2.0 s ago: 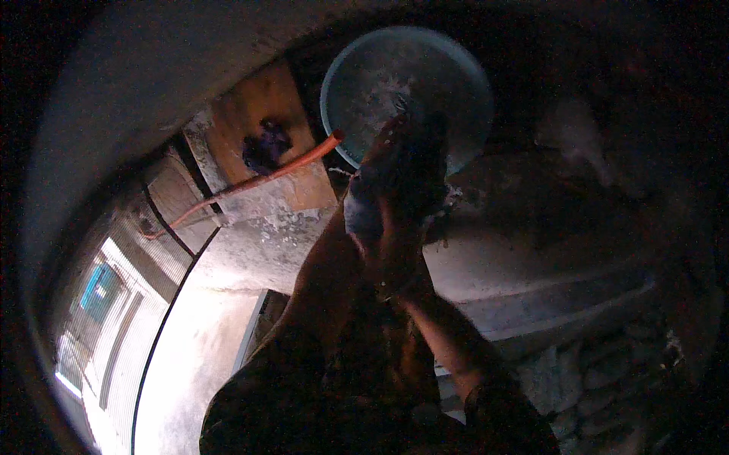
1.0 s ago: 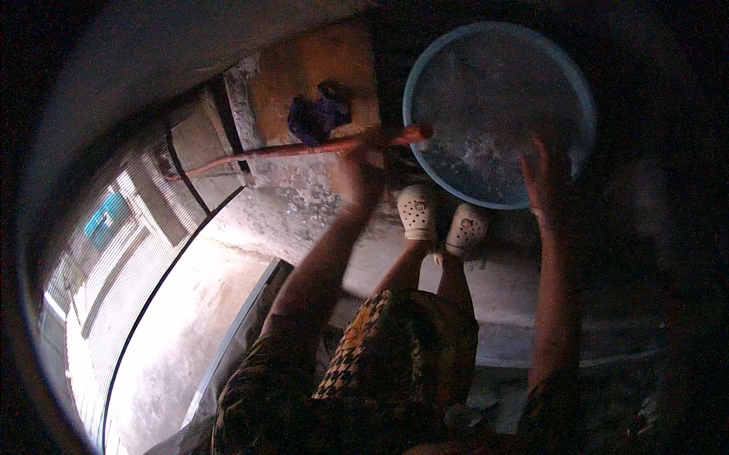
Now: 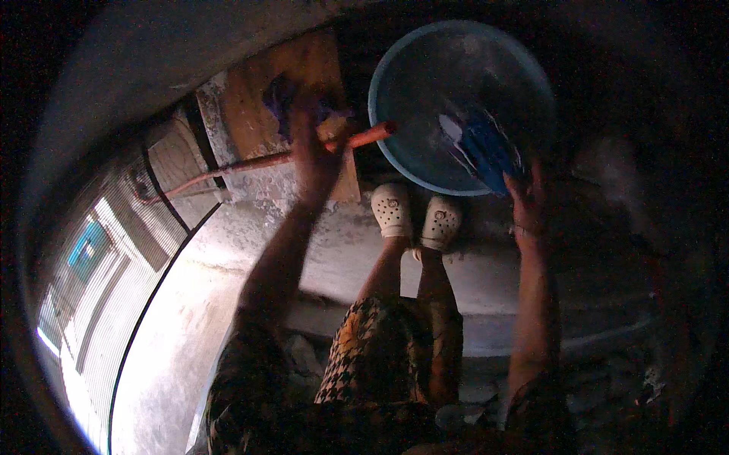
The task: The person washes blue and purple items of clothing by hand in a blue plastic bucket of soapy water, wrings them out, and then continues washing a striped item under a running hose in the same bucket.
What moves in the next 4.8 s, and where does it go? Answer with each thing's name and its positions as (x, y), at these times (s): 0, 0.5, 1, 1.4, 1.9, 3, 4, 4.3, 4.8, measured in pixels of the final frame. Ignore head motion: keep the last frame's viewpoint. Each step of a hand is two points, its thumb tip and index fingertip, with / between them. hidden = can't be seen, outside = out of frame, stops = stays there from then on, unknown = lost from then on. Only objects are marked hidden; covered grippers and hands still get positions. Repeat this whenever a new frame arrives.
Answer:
blue and striped garment: (484, 144) (477, 198) (477, 204) (474, 227) (482, 200) (371, 123) (381, 122) stops
purple garment: (296, 102) (295, 108) (295, 108) (295, 108) (295, 108) (295, 108) (276, 106) (426, 131) (476, 114)
left hand: (347, 133)/(330, 102) (457, 177)/(467, 159) (423, 158)/(467, 166) (402, 182)/(469, 181) (469, 167)/(473, 167) (356, 150)/(363, 128) (265, 97)/(286, 89) (402, 131)/(407, 112) (461, 124)/(461, 104)
right hand: (501, 171)/(522, 148) (493, 229)/(520, 199) (498, 215)/(518, 192) (485, 260)/(525, 211) (468, 209)/(509, 176) (372, 172)/(369, 139) (409, 182)/(428, 144) (473, 154)/(492, 121) (477, 133)/(491, 116)

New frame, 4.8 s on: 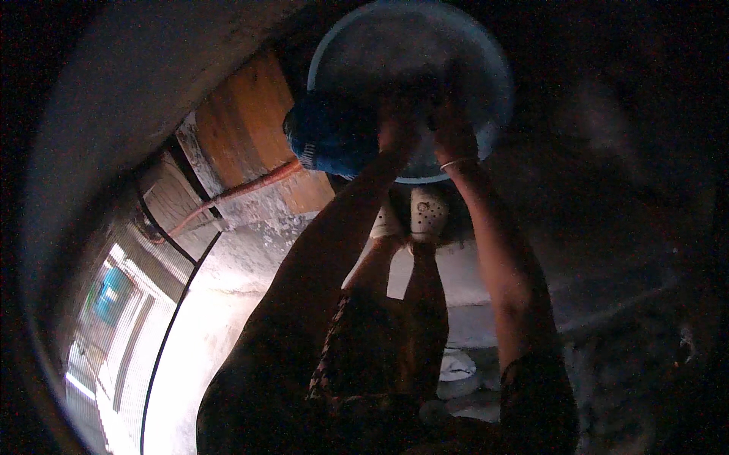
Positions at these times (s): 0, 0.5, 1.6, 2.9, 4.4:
purple garment: (421, 102) (431, 110) (429, 94) (438, 84) (429, 85)
left hand: (415, 116)/(409, 96) (375, 114)/(405, 100) unknown
right hand: (430, 121)/(440, 100) (435, 116)/(448, 93) (444, 98)/(449, 88) (402, 123)/(411, 104) (435, 88)/(448, 73)

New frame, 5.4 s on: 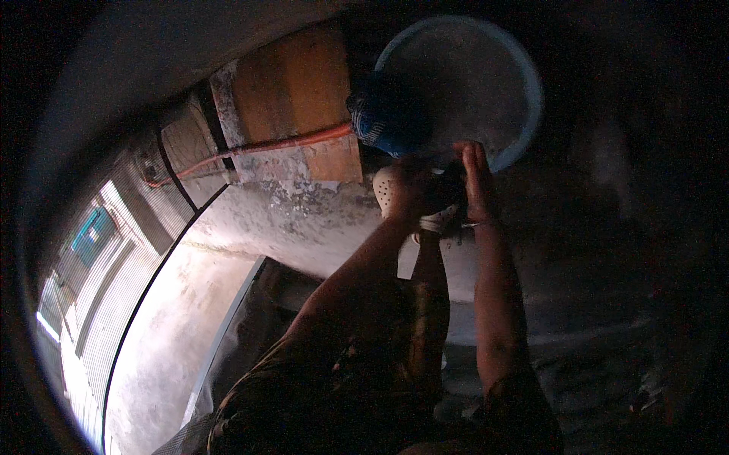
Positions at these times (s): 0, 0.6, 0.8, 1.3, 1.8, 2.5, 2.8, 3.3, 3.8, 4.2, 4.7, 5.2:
blue and striped garment: (390, 114) (379, 157) (394, 166) (310, 213) (303, 223) (300, 239) (300, 269) (311, 304) (313, 322) (322, 316) (325, 314) (311, 326)
purple garment: (444, 188) (399, 235) (411, 240) (325, 282) (327, 289) (330, 293) (335, 312) (351, 330) (348, 345) (356, 339) (359, 335) (344, 349)
blue plastic basin: (458, 97) (458, 97) (458, 97) (473, 103) (460, 97) (487, 114) (477, 146) (398, 190) (355, 244) (324, 212) (309, 195) (319, 247)
left hand: (438, 176)/(427, 159) (384, 188)/(386, 174) (395, 202)/(389, 179) (296, 245)/(304, 228) (284, 260)/(295, 241) (288, 266)/(295, 249) (292, 296)/(296, 280) (309, 326)/(316, 317) (312, 343)/(319, 331) (321, 337)/(328, 326) (321, 335)/(327, 322) (310, 350)/(316, 330)
right hand: (473, 145)/(469, 142) (398, 167)/(402, 164) (428, 157)/(414, 158) (526, 166)/(528, 167) (517, 165)/(535, 160) (528, 177)/(522, 178) (527, 197)/(525, 196) (462, 215)/(467, 211) (403, 248)/(408, 240) (352, 207)/(361, 203) (357, 195)/(361, 180) (354, 229)/(360, 223)

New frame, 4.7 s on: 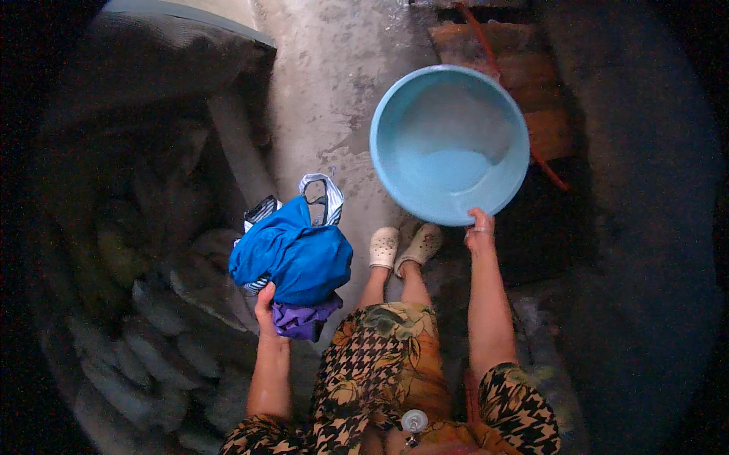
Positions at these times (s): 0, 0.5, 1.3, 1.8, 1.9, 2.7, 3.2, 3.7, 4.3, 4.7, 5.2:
blue and striped garment: (292, 253) (266, 257) (286, 256) (287, 254) (295, 254) (530, 181) (546, 164) (546, 164) (546, 164) (546, 164) hidden
purple garment: (304, 318) (285, 329) (296, 334) (293, 335) (296, 341) (512, 229) (538, 185) (538, 185) (538, 185) hidden hidden
blue plastic basin: (449, 146) (375, 178) (458, 133) (419, 154) (445, 138) (521, 192) (537, 185) (543, 158) (550, 168) stops
left hand: (268, 284)/(281, 264) (237, 297)/(264, 267) (251, 298)/(274, 274) (255, 310)/(270, 273) (260, 315)/(266, 276) (546, 224)/(538, 195) (544, 111)/(553, 98) (512, 124)/(527, 116) (231, 281)/(221, 269) unknown
right hand: (471, 212)/(476, 204) (412, 212)/(413, 210) (469, 201)/(448, 195) (451, 218)/(440, 221) (456, 214)/(444, 214) (526, 248)/(522, 247) (535, 239)/(529, 235) (533, 218)/(532, 212) (560, 298)/(559, 297) unknown

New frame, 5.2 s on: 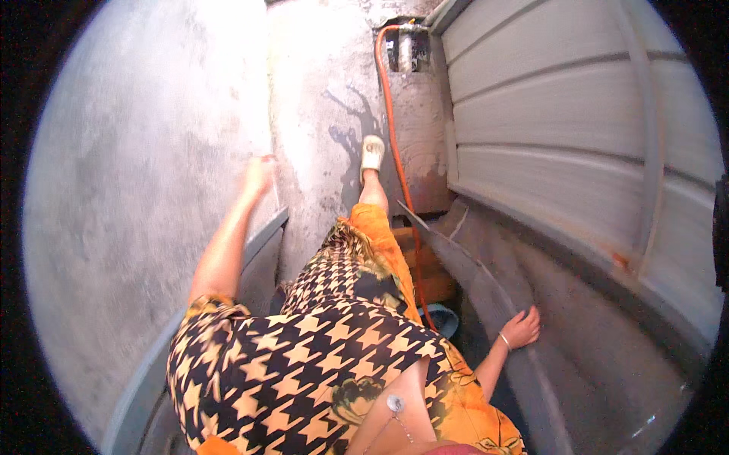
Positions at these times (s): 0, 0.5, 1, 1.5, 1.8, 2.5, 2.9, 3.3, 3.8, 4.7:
mesh door curtain: (547, 318) hidden hidden hidden hidden hidden (617, 274) (617, 274) (640, 252) hidden
left hand: (273, 167)/(270, 161) (264, 196)/(268, 200) (201, 1)/outside (238, 89)/(243, 91) (245, 76)/(250, 78) outside outside outside outside (649, 176)/(656, 181)
right hand: (528, 313)/(537, 309) (512, 126)/(509, 120) (510, 136)/(507, 132) (522, 62)/(518, 62) (522, 50)/(518, 50) (471, 162)/(468, 162) (472, 106)/(468, 106) (454, 143)/(450, 144) (510, 231)/(500, 242) (691, 223)/(684, 225)

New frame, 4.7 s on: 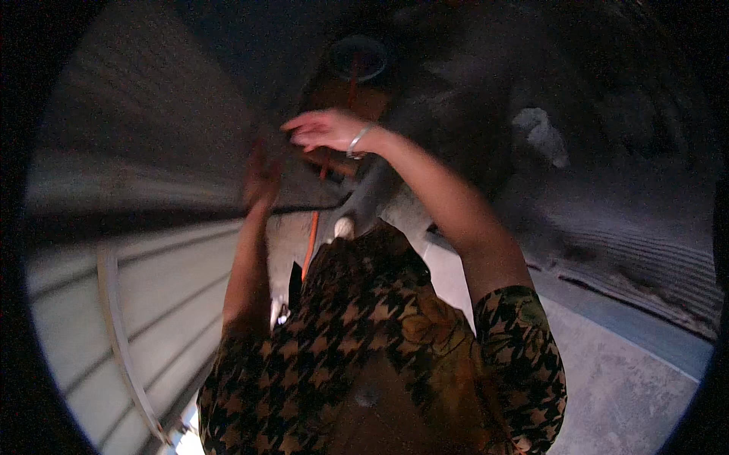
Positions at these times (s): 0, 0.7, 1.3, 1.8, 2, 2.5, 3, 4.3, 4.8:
blue and striped garment: hidden (283, 17) (283, 17) (283, 17) (283, 17) (283, 17) (279, 22) (277, 42) (280, 25)
mesh door curtain: (160, 148) (208, 184) stops
left hand: (274, 168)/(264, 150) (226, 102)/(230, 112) outside outside outside (329, 9)/(331, 12) (297, 39)/(289, 42) (288, 58)/(284, 57) (285, 42)/(284, 46)
right hand: (301, 139)/(293, 122) (358, 70)/(361, 72) outside outside outside (318, 16)/(311, 16) (311, 46)/(301, 47) (281, 42)/(276, 41) (300, 28)/(295, 26)

